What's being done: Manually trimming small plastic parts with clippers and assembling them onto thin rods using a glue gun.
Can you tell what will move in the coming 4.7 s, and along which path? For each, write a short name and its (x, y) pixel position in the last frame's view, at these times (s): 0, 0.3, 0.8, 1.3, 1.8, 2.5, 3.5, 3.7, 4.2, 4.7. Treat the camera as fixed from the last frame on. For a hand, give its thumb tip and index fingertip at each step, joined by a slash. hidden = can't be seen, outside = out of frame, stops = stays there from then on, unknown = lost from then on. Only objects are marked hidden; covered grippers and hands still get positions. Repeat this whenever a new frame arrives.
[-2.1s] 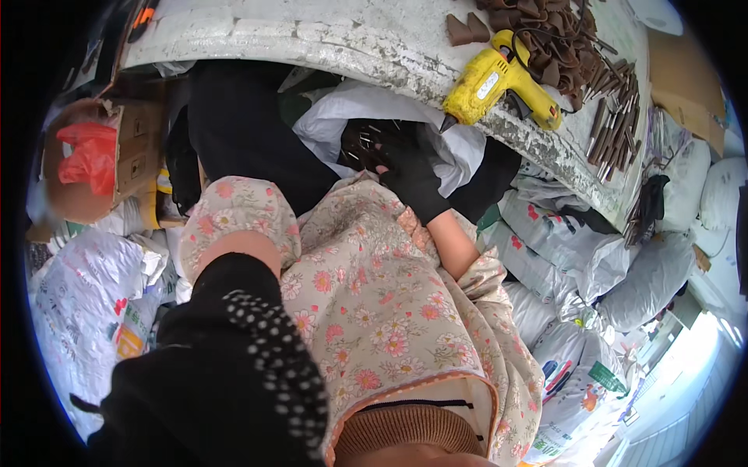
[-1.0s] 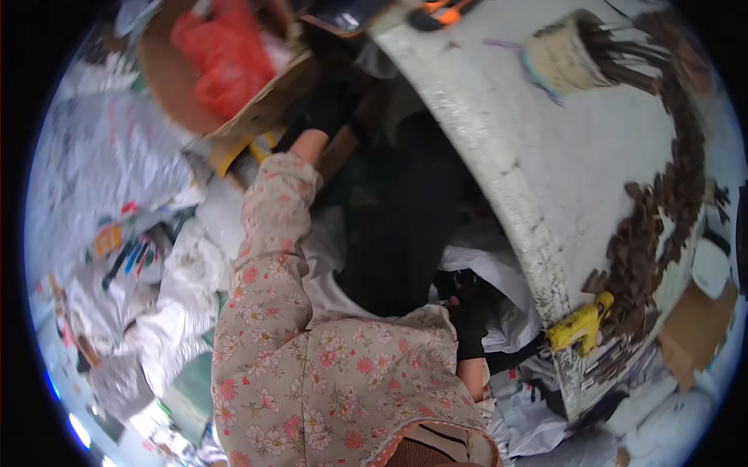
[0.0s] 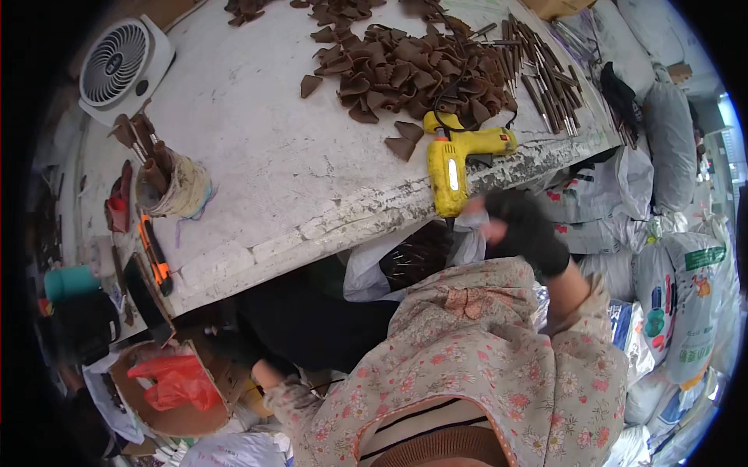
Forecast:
long translucent glue stick: hidden (231, 418) (327, 189) (300, 76) (289, 79) (276, 85) (289, 110) (321, 85) (392, 41) (429, 28)
pile of brown pieces: (411, 72) (412, 72) (368, 81) (362, 80) stops
left hand: (223, 321)/(211, 321) outside (293, 220)/(247, 176) (349, 124)/(343, 120) (342, 125)/(344, 126) (351, 117)/(362, 132) (371, 127)/(379, 139) (397, 110)/(393, 110) (423, 52)/(411, 54) (452, 61)/(442, 64)
right hand: (479, 237)/(470, 212) (479, 72)/(487, 62) (400, 52)/(409, 48) (462, 86)/(465, 71) (464, 119)/(456, 107) (490, 115)/(484, 97) (530, 47)/(527, 46) (538, 94)/(540, 79) (493, 156)/(482, 131) (495, 158)/(495, 132)

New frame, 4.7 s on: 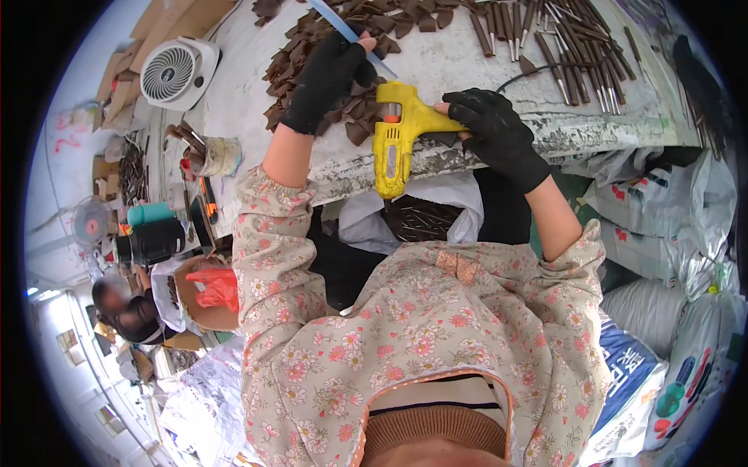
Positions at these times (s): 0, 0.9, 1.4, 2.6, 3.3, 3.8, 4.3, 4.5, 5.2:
yellow glue gun: (406, 125) (410, 124) (411, 124) (410, 145) (418, 142) (408, 138) (421, 128) (423, 130) (427, 124)
long translucent glue stick: (337, 21) (358, 11) (321, 3) (413, 6) (415, 15) (401, 21) hidden hidden hidden
pile of brown pieces: (327, 58) (327, 58) (327, 58) (321, 53) (325, 59) (337, 59) (309, 82) stops
left hand: (370, 42)/(371, 45) (399, 52)/(393, 42) (398, 59)/(395, 46) (457, 27)/(458, 1) (460, 2)/outside (389, 4)/(389, 3) (343, 27)/(340, 12) (314, 119)/(306, 103) (332, 191)/(327, 180)
right hand: (468, 131)/(443, 104) (465, 130)/(451, 101) (466, 132)/(453, 102) (469, 144)/(448, 114) (473, 146)/(450, 114) (471, 143)/(448, 106) (486, 129)/(460, 98) (485, 135)/(461, 92) (512, 55)/(518, 30)

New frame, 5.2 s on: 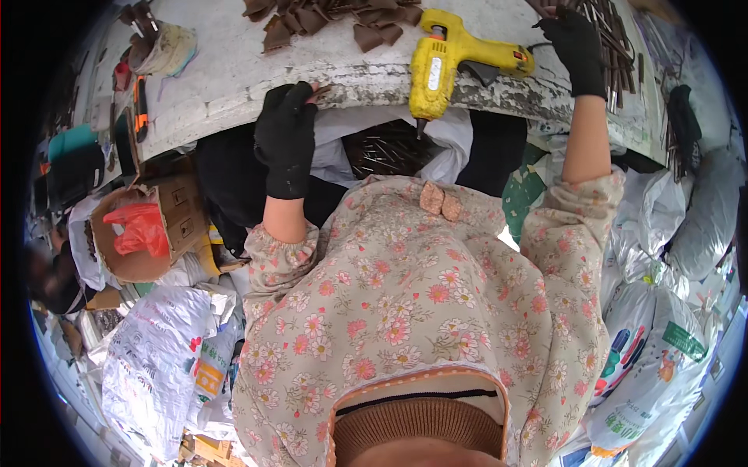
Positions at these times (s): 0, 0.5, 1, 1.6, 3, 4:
small brown petal-shaped piece: (318, 92) hidden hidden (397, 152) (383, 153) (392, 184)
thin brown metal-tipped rod: hidden hidden (504, 47) (491, 50) (450, 122) (425, 192)
left hand: (311, 100)/(311, 84) (333, 103)/(332, 81) (357, 156)/(369, 148) (388, 149)/(393, 134) (359, 130)/(380, 132) (386, 189)/(387, 173)
right hand: (543, 26)/(557, 11) (539, 53)/(541, 36) (509, 73)/(513, 42) (491, 82)/(506, 41) (464, 148)/(458, 111) (424, 209)/(410, 189)

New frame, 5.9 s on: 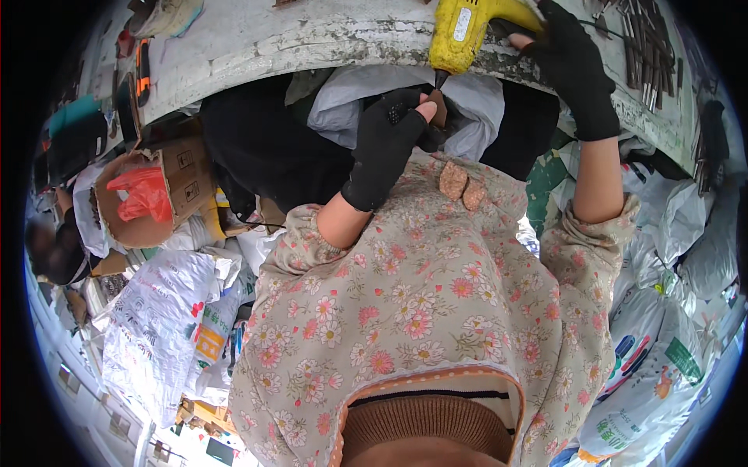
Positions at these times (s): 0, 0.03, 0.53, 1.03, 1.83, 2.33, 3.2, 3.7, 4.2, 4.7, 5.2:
small brown petal-shaped piece: (437, 107) (439, 107) (437, 106) (411, 120) (418, 141) hidden hidden hidden hidden hidden hidden
small brown petal-shaped piece: hidden hidden hidden hidden hidden hidden hidden (395, 18) (379, 101) (437, 112) (438, 106)
thin brown metal-tipped rod: (539, 14) (534, 14) (533, 16) (474, 148) (449, 161) hidden hidden hidden hidden hidden hidden
thin brown metal-tipped rod: hidden hidden hidden hidden hidden hidden hidden hidden (607, 88) (521, 22) (529, 19)
left hand: (427, 106)/(433, 99) (428, 105)/(434, 98) (424, 99)/(429, 98) (400, 86)/(409, 108) (428, 133)/(424, 127) (412, 65)/(403, 47) outside (399, 27)/(382, 5) (387, 110)/(386, 90) (427, 107)/(435, 112) (428, 99)/(438, 105)
right hand: (536, 47)/(555, 6) (526, 50)/(544, 7) (528, 47)/(538, 9) (494, 172)/(484, 136) (460, 179)/(443, 153) (400, 123)/(394, 111) (634, 70)/(641, 59) (615, 117)/(625, 90) (607, 119)/(602, 100) (522, 52)/(537, 13) (530, 46)/(535, 7)

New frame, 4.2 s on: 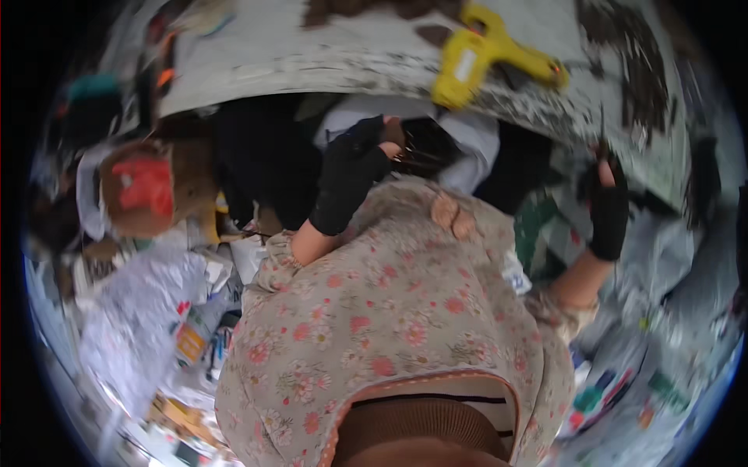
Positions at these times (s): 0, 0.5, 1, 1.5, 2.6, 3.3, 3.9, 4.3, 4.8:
yellow glue gun: (482, 53) (491, 69) (490, 67) (497, 68) stops
small brown petal-shaped piece: (394, 133) (444, 151) (445, 145) (423, 151) (402, 151) hidden hidden hidden hidden
thin brown metal-tipped rod: (603, 140) (531, 74) (539, 71) (475, 181) (434, 171) hidden hidden hidden hidden
left hand: (400, 143)/(401, 124) (436, 145)/(442, 150) (438, 138)/(446, 144) (410, 121)/(423, 142) (404, 184)/(404, 171) (358, 131)/(339, 108) (356, 133)/(351, 123) (346, 136)/(338, 116) (447, 45)/(458, 27)
right hand: (600, 169)/(597, 151) (528, 102)/(547, 66) (536, 97)/(546, 60) (489, 204)/(484, 170) (439, 186)/(435, 168) (384, 158)/(381, 145) (466, 159)/(469, 163) (496, 174)/(500, 166) (627, 121)/(641, 118)

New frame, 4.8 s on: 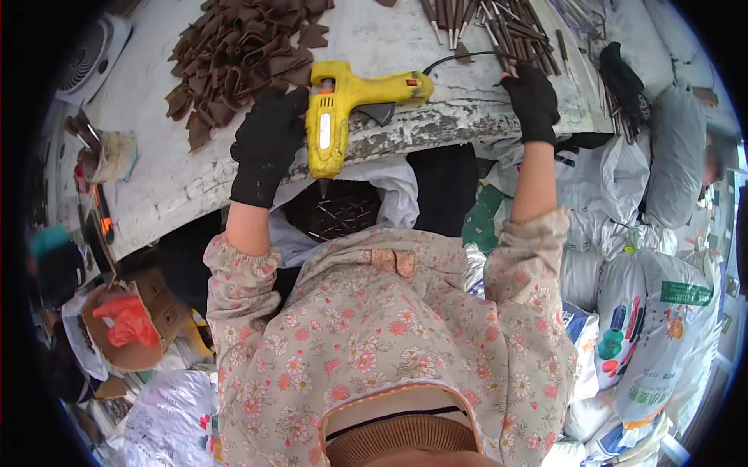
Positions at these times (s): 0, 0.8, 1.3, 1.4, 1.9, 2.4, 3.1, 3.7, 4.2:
small brown petal-shaped piece: hidden (323, 220) (333, 202) (334, 201) (319, 216) (318, 230) (328, 242) hidden hidden
thin brown metal-tipped rod: (505, 61) (442, 88) (385, 89) (388, 87) (367, 135) (368, 240) (356, 239) hidden hidden
left hand: (297, 113)/(299, 91) (316, 227)/(310, 210) (328, 209)/(327, 199) (329, 208)/(327, 197) (294, 199)/(313, 202) (299, 208)/(312, 222) (331, 245)/(325, 232) (303, 183)/(294, 171) (288, 109)/(279, 82)
right hand: (501, 76)/(514, 64) (449, 108)/(450, 78) (394, 117)/(393, 72) (397, 114)/(392, 69) (381, 163)/(369, 128) (397, 253)/(374, 232) (366, 250)/(347, 234) (330, 214)/(324, 204) (479, 82)/(481, 71)

